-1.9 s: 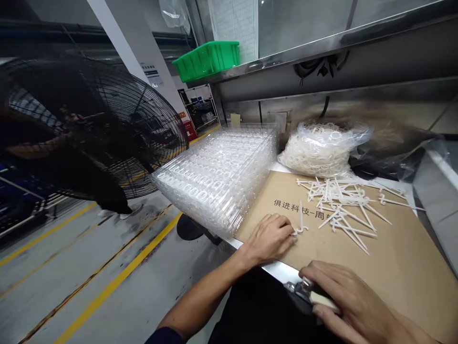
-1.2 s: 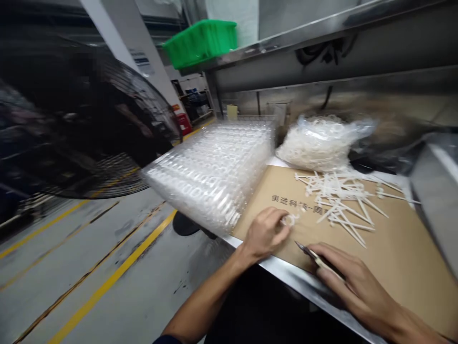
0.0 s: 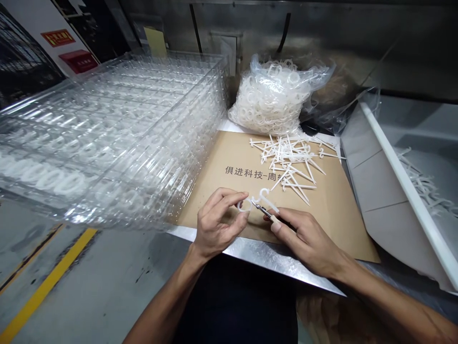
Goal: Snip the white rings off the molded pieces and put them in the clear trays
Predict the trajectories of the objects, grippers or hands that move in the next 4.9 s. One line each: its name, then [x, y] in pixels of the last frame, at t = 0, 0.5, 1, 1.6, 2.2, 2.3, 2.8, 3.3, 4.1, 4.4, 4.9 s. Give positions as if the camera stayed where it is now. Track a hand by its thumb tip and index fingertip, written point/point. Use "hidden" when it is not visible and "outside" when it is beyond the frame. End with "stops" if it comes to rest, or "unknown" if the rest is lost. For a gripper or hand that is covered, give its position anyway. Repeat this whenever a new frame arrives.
metal snips with cream handles: [270, 217] [271, 217] [267, 212] [268, 215] [269, 211] [272, 214] [274, 210] [271, 215] [267, 265] [255, 259] [249, 250]
white plastic ring: [243, 204] [244, 206] [245, 202] [240, 214] [215, 242] [196, 255] outside hidden hidden hidden hidden
white molded runner piece: [266, 197] [268, 198] [281, 200] hidden hidden hidden hidden hidden hidden hidden hidden
left hand: [245, 212]/[249, 194] [246, 211]/[252, 194] [246, 208]/[251, 192] [243, 223]/[239, 204] [222, 255]/[216, 227] [202, 265]/[195, 237] outside unknown
right hand: [271, 223]/[266, 227] [271, 222]/[268, 230] [269, 218]/[281, 236] [271, 219]/[280, 237] [273, 221]/[264, 224] [273, 222]/[263, 220] [273, 218]/[266, 217] [271, 223]/[259, 217] [277, 289]/[263, 249] [261, 280]/[258, 243] [251, 266]/[258, 238]

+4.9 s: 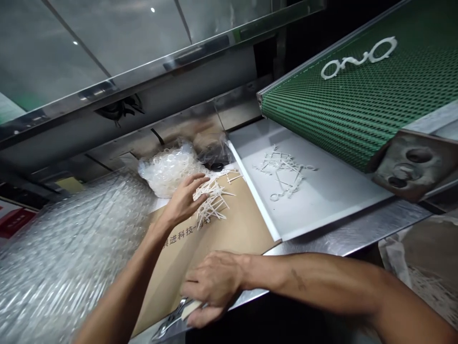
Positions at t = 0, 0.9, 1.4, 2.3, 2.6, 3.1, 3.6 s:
metal snips with cream handles: [180, 314] [181, 315] [185, 327] [183, 268] stops
white molded piece with rings: [286, 192] [247, 184] [194, 248] [181, 246] [181, 248] stops
white plastic ring: hidden hidden [183, 262] [160, 269] [160, 271] stops
white plastic ring: hidden hidden [197, 239] [177, 237] [178, 239] [181, 240] [181, 240]
left hand: [209, 194]/[212, 181] [233, 167]/[237, 170] [180, 249]/[182, 232] [166, 272]/[156, 262] [167, 274]/[155, 264] [169, 274]/[158, 265] [170, 274]/[159, 265]
right hand: [182, 329]/[193, 293] [186, 328]/[192, 292] [193, 337]/[193, 309] [181, 274]/[185, 282] [182, 275]/[186, 283] [183, 273]/[189, 282] [183, 273]/[191, 282]

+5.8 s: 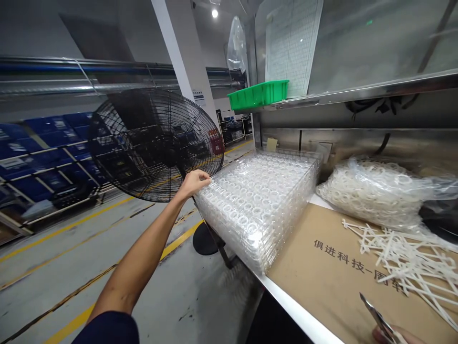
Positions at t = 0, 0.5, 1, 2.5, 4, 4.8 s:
metal snips with cream handles: hidden hidden outside outside [395, 331] [396, 333]
white molded piece with rings: hidden hidden outside [395, 316] [379, 292] [384, 299]
white plastic ring: hidden hidden hidden [362, 303] [353, 287] [356, 292]
left hand: [210, 180]/[210, 181] [209, 178]/[210, 178] [339, 327]/[362, 315] [356, 311]/[364, 306] [351, 294]/[356, 279] [354, 300]/[362, 285]

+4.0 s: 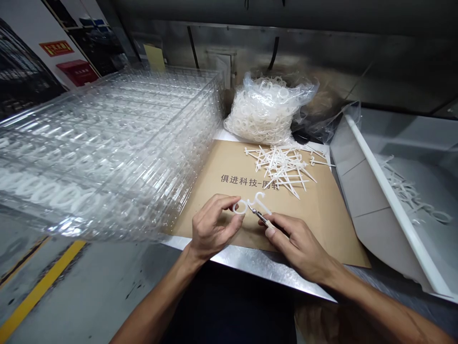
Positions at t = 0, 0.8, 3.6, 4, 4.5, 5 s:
metal snips with cream handles: [266, 222] [267, 222] hidden [252, 238] [246, 255] [246, 255]
white molded piece with rings: [258, 201] [261, 204] hidden [342, 239] [295, 207] [290, 191]
left hand: [240, 212]/[241, 199] [242, 216]/[245, 202] outside [225, 231]/[248, 220] [286, 201]/[288, 202] outside/[437, 199]

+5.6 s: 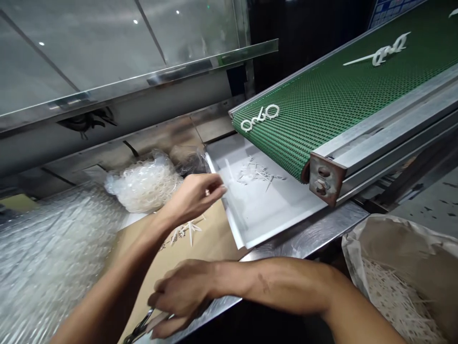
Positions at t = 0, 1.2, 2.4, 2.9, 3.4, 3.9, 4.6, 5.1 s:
metal snips with cream handles: [147, 325] [150, 284] [152, 284] [153, 284] [156, 281] [161, 279] [179, 272] [171, 286]
white molded piece with rings: [223, 192] [155, 256] [166, 259] [168, 258] [201, 228] stops
white plastic ring: hidden [123, 290] [125, 292] [127, 291] [126, 291] [127, 292] outside outside
left hand: [224, 190]/[219, 196] [126, 293]/[120, 285] [133, 295]/[120, 285] [134, 295]/[122, 286] [134, 296]/[122, 286] [132, 297]/[123, 286] outside outside
right hand: outside/[159, 308] [147, 290]/[157, 299] [149, 290]/[162, 300] [150, 289]/[164, 298] [155, 284]/[170, 293] [158, 285]/[161, 287] [183, 283]/[176, 273] unknown

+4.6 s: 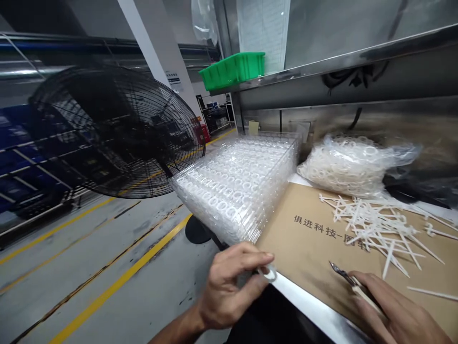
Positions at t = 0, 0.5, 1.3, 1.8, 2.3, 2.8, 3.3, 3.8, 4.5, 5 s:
metal snips with cream handles: [354, 285] [353, 294] [350, 313] [340, 308] [327, 317] [321, 331] [327, 336] [329, 327] [356, 284] [354, 281]
white molded piece with rings: [437, 293] [437, 293] [437, 293] [437, 293] [437, 293] outside [367, 271] [331, 268] [336, 252] [340, 257]
white plastic ring: [268, 272] [192, 172] hidden hidden hidden hidden hidden hidden hidden hidden
left hand: [265, 277]/[276, 257] [195, 174]/[198, 168] [200, 175]/[208, 167] [191, 172]/[195, 162] [276, 266]/[300, 261] outside [363, 257]/[352, 248] [324, 271]/[326, 261] [326, 259]/[324, 245] [329, 264]/[328, 247]

